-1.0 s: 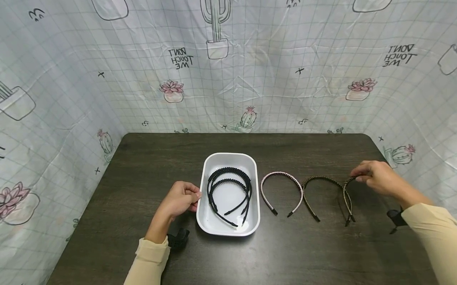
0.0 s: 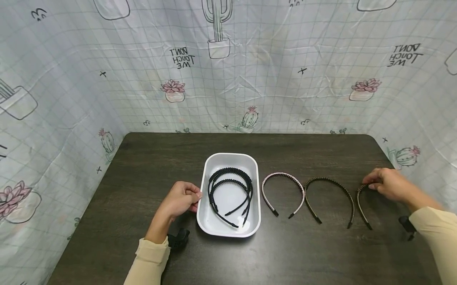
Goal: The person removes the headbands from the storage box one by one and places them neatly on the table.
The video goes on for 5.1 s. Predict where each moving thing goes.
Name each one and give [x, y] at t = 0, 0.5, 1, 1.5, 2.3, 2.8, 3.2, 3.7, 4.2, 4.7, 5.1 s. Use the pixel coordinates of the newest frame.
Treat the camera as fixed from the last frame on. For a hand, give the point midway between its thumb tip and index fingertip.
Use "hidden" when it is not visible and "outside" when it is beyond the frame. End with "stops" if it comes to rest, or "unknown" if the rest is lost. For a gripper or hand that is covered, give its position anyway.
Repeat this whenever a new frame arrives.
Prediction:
right hand: [372, 184] [370, 185] [368, 185] [368, 185] [367, 178] [349, 170] [329, 166] [306, 164] [278, 162] [263, 163] [252, 164]

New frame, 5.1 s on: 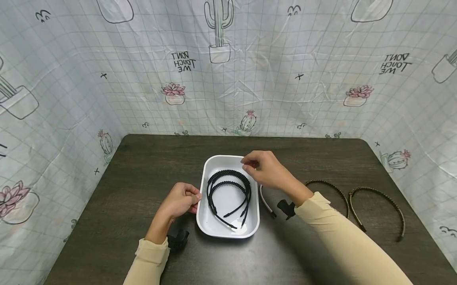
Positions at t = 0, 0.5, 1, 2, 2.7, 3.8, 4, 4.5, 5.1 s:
right hand: [251, 165] [237, 167] [227, 170] [222, 179] [226, 187] [225, 186] [226, 185] [225, 182] [227, 178]

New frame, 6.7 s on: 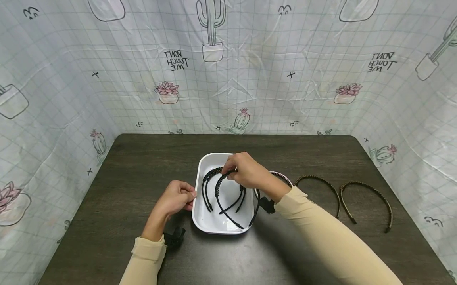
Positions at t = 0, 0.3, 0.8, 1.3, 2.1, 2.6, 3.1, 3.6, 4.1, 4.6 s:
thick black toothed headband: [237, 197] [243, 200] [255, 205] [269, 212] [286, 230] [284, 239] [283, 245] [285, 249] [285, 252] [286, 254]
right hand: [233, 175] [239, 177] [249, 182] [262, 188] [277, 205] [277, 213] [277, 219] [280, 223] stops

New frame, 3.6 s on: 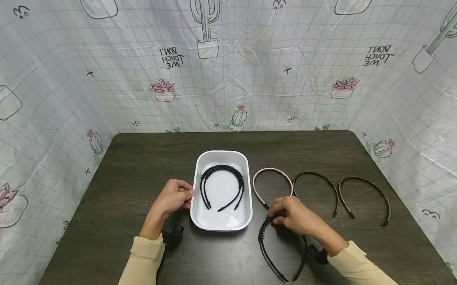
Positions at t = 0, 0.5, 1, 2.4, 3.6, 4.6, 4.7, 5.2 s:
right hand: [278, 219] [278, 221] [278, 223] [277, 223] [269, 204] [254, 189] [252, 188] [243, 183]

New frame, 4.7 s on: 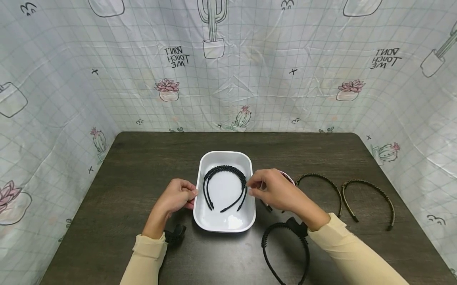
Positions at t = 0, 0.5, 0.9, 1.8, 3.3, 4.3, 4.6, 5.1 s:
right hand: [256, 189] [247, 185] [240, 180] [226, 175] [221, 167] [221, 167] [223, 168] [225, 171]

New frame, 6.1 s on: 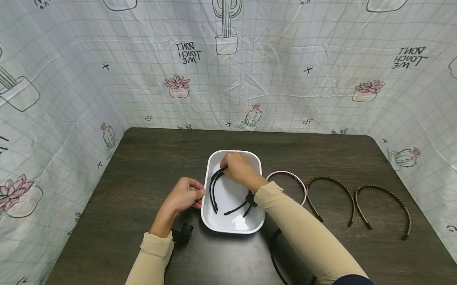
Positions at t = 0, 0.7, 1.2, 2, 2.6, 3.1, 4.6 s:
thin black toothed headband: [231, 191] [231, 192] [232, 192] [233, 191] [237, 192] [240, 192] [272, 207]
right hand: [235, 171] [230, 170] [229, 170] [230, 166] [236, 168] [238, 166] [268, 178]

